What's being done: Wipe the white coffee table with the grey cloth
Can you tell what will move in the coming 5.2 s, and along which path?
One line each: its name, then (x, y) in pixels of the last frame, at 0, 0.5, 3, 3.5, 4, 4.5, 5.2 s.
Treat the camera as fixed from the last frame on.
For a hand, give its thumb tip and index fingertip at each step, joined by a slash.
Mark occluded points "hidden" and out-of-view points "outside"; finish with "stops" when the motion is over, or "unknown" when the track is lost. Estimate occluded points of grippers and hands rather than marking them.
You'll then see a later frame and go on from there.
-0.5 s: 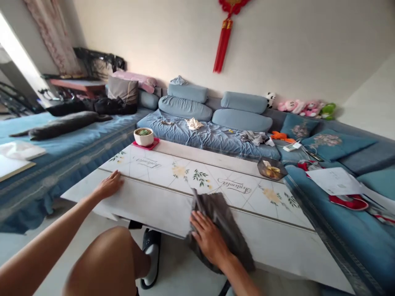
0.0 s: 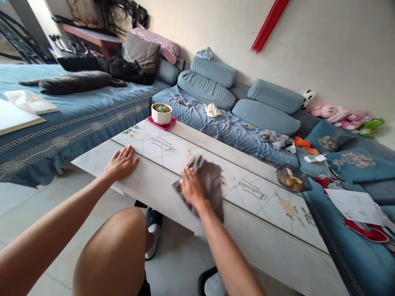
grey cloth: (201, 185) (248, 187) (183, 181) (218, 160) (240, 192) (187, 196) (175, 182)
left hand: (138, 158)/(133, 149) (134, 149)/(127, 141) unknown
right hand: (186, 182)/(186, 173) (232, 171)/(231, 167) (180, 186)/(181, 172) (206, 156)/(210, 152) (230, 187)/(231, 179) (186, 195)/(185, 180) (172, 185)/(172, 171)

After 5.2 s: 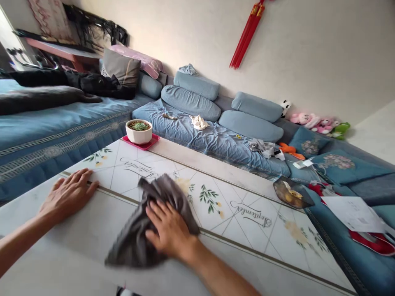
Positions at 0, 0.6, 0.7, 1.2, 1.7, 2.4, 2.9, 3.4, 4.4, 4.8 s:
grey cloth: (156, 224) (180, 179) (157, 213) (199, 189) (186, 221) (185, 218) (183, 214) (176, 221) (183, 213) (189, 224)
right hand: (150, 231)/(151, 206) (172, 184)/(175, 173) (155, 221)/(153, 203) (187, 192)/(189, 182) (178, 222)/(174, 207) (179, 224)/(176, 209) (178, 220)/(173, 206) (173, 230)/(166, 214) (176, 217)/(175, 204) (181, 225)/(179, 211)

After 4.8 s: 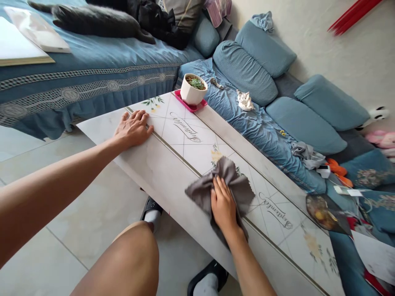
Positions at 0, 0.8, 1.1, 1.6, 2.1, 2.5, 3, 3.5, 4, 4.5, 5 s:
grey cloth: (221, 194) (226, 217) (222, 180) (235, 189) (240, 208) (233, 232) (226, 231) (223, 221) (222, 224) (217, 188) (214, 167)
right hand: (214, 192)/(213, 180) (218, 209)/(216, 195) (213, 178)/(212, 169) (223, 184)/(223, 174) (229, 203)/(227, 190) (225, 233)/(215, 214) (217, 225)/(211, 207) (212, 218)/(207, 201) (213, 221)/(208, 204) (208, 190)/(205, 175) (206, 166)/(205, 155)

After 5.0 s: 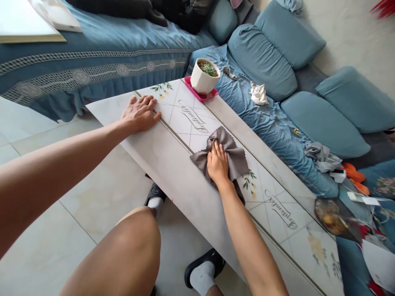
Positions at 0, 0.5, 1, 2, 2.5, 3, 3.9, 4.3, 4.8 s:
grey cloth: (220, 160) (226, 176) (222, 175) (214, 191) (226, 204) (267, 222) (254, 183) (231, 213) (207, 155)
right hand: (211, 157)/(211, 147) (214, 172)/(213, 159) (212, 174)/(210, 161) (207, 190)/(202, 175) (213, 199)/(211, 181) (258, 210)/(260, 196) (238, 172)/(243, 164) (220, 200)/(221, 183) (195, 156)/(198, 143)

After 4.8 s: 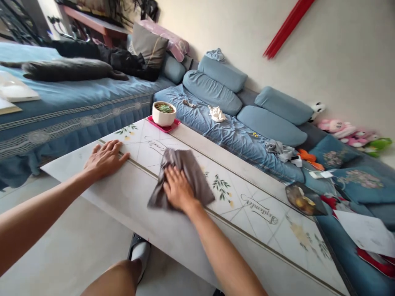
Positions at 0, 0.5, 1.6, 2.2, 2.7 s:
grey cloth: (181, 180) (250, 180) (199, 149) (230, 170) (183, 175)
right hand: (169, 184)/(170, 170) (236, 165)/(240, 165) (189, 143)/(192, 139) (217, 164)/(219, 159) (170, 179)/(168, 166)

